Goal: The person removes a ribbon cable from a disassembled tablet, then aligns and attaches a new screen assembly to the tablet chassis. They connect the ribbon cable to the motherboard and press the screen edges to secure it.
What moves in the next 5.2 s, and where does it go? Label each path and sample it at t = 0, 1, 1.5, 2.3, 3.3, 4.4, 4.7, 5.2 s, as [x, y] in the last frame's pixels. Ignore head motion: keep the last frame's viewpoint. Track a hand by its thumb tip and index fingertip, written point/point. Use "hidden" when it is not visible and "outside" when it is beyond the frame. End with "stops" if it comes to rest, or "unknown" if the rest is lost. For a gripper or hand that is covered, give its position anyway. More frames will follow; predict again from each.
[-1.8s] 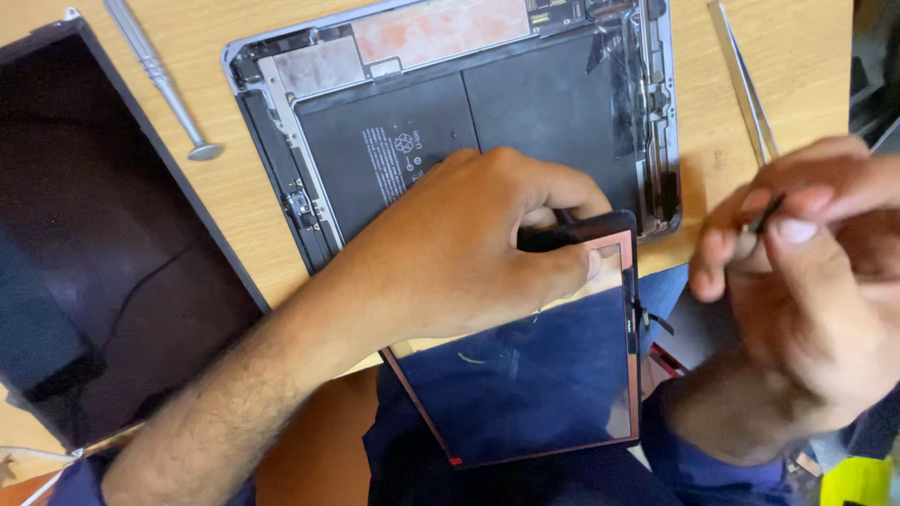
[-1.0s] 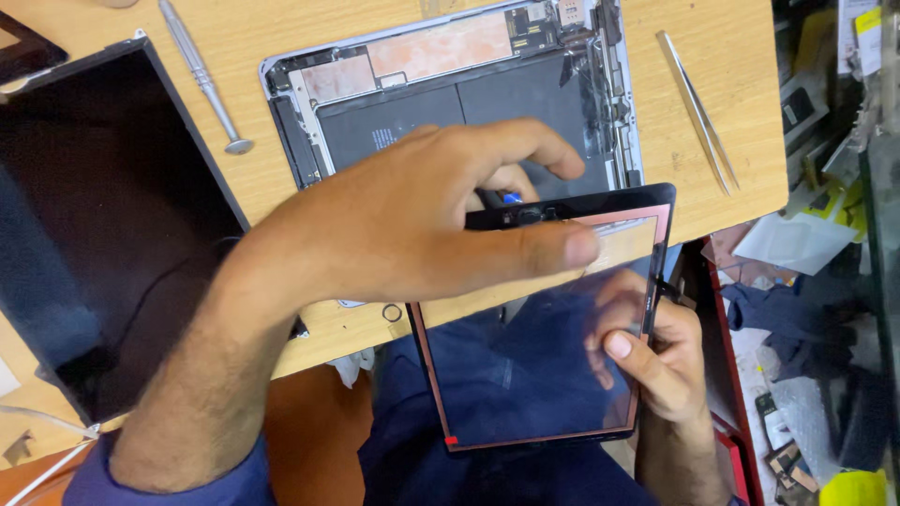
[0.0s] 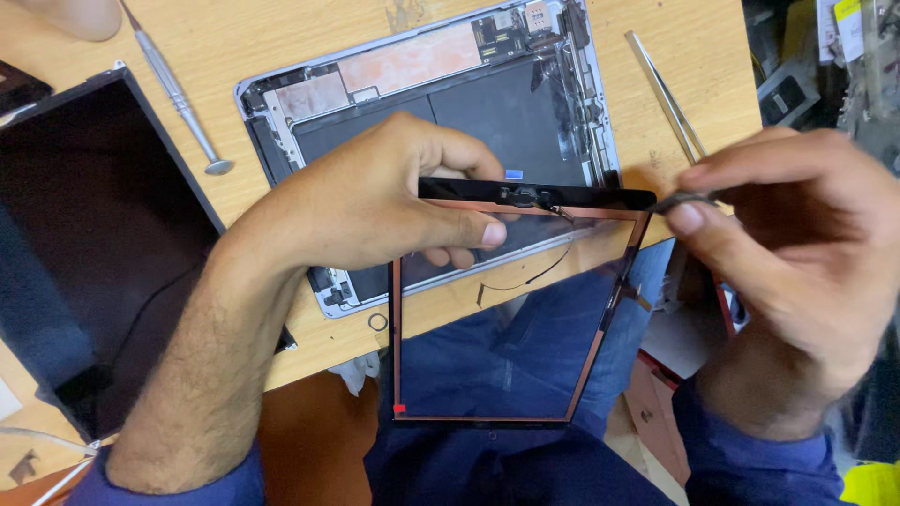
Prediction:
small thin metal blade: [681, 201] [605, 196] [601, 203] [601, 204] [604, 203] [602, 206] stops
left hand: [507, 234]/[503, 221] [513, 235]/[514, 215] [512, 236]/[513, 208] [514, 236]/[521, 204] [517, 235]/[522, 206] [511, 234]/[518, 206] [511, 237]/[519, 197] [508, 231]/[518, 213]
right hand: [684, 213]/[715, 165] [624, 202]/[623, 171] [622, 205]/[620, 178] [619, 197]/[618, 179] [622, 193]/[620, 174] [622, 198]/[621, 183] stops

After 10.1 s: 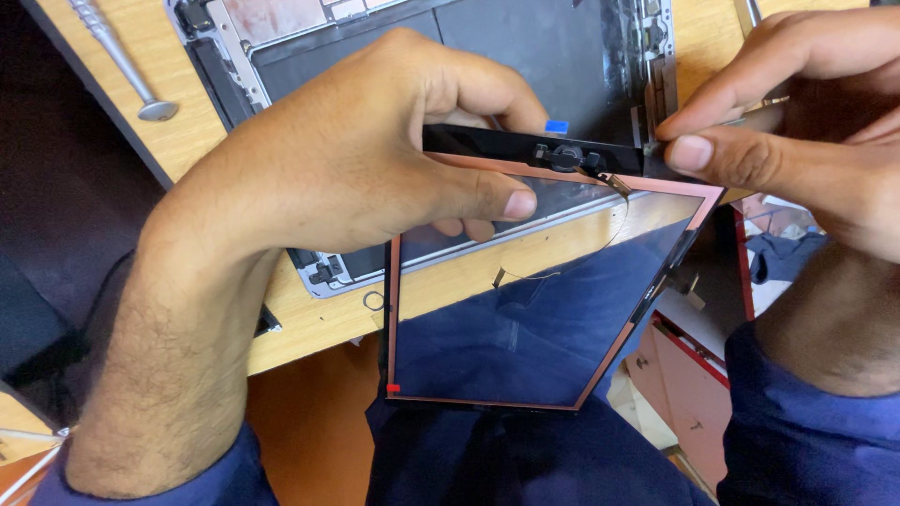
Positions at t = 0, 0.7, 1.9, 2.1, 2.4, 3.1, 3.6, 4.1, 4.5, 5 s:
black-framed glass touchscreen panel: [523, 287] [526, 287] [521, 292] [556, 284] [658, 165] [643, 128] [672, 155] [630, 150] [638, 152] [626, 144]
small thin metal blade: [654, 157] [656, 160] [681, 141] hidden hidden hidden hidden hidden hidden hidden
left hand: [540, 203]/[549, 174] [549, 209]/[547, 184] [534, 204]/[529, 187] [517, 178]/[517, 150] [452, 18]/[490, 12] [326, 220]/[304, 193] [602, 392]/[588, 362] [560, 354]/[542, 342] [568, 354]/[541, 353] [573, 359]/[549, 357]
right hand: [677, 148]/[683, 119] [684, 154]/[688, 124] [733, 125]/[740, 102] [836, 153]/[775, 145] [874, 313]/[731, 283] outside/[726, 253] [865, 356]/[676, 226] [802, 338]/[645, 225] [651, 367]/[656, 224] [608, 357]/[647, 222]

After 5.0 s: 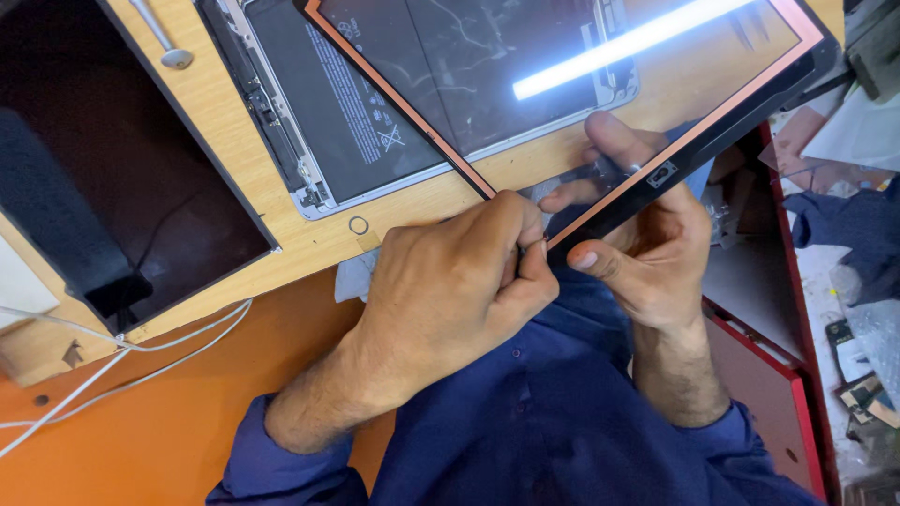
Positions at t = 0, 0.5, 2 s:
black-framed glass touchscreen panel: [562, 56] [563, 56] [584, 66]
left hand: [542, 259]/[514, 250] [541, 259]/[520, 253] [512, 277]/[520, 250]
right hand: [573, 256]/[604, 137] [573, 256]/[600, 140] [772, 267]/[692, 141]

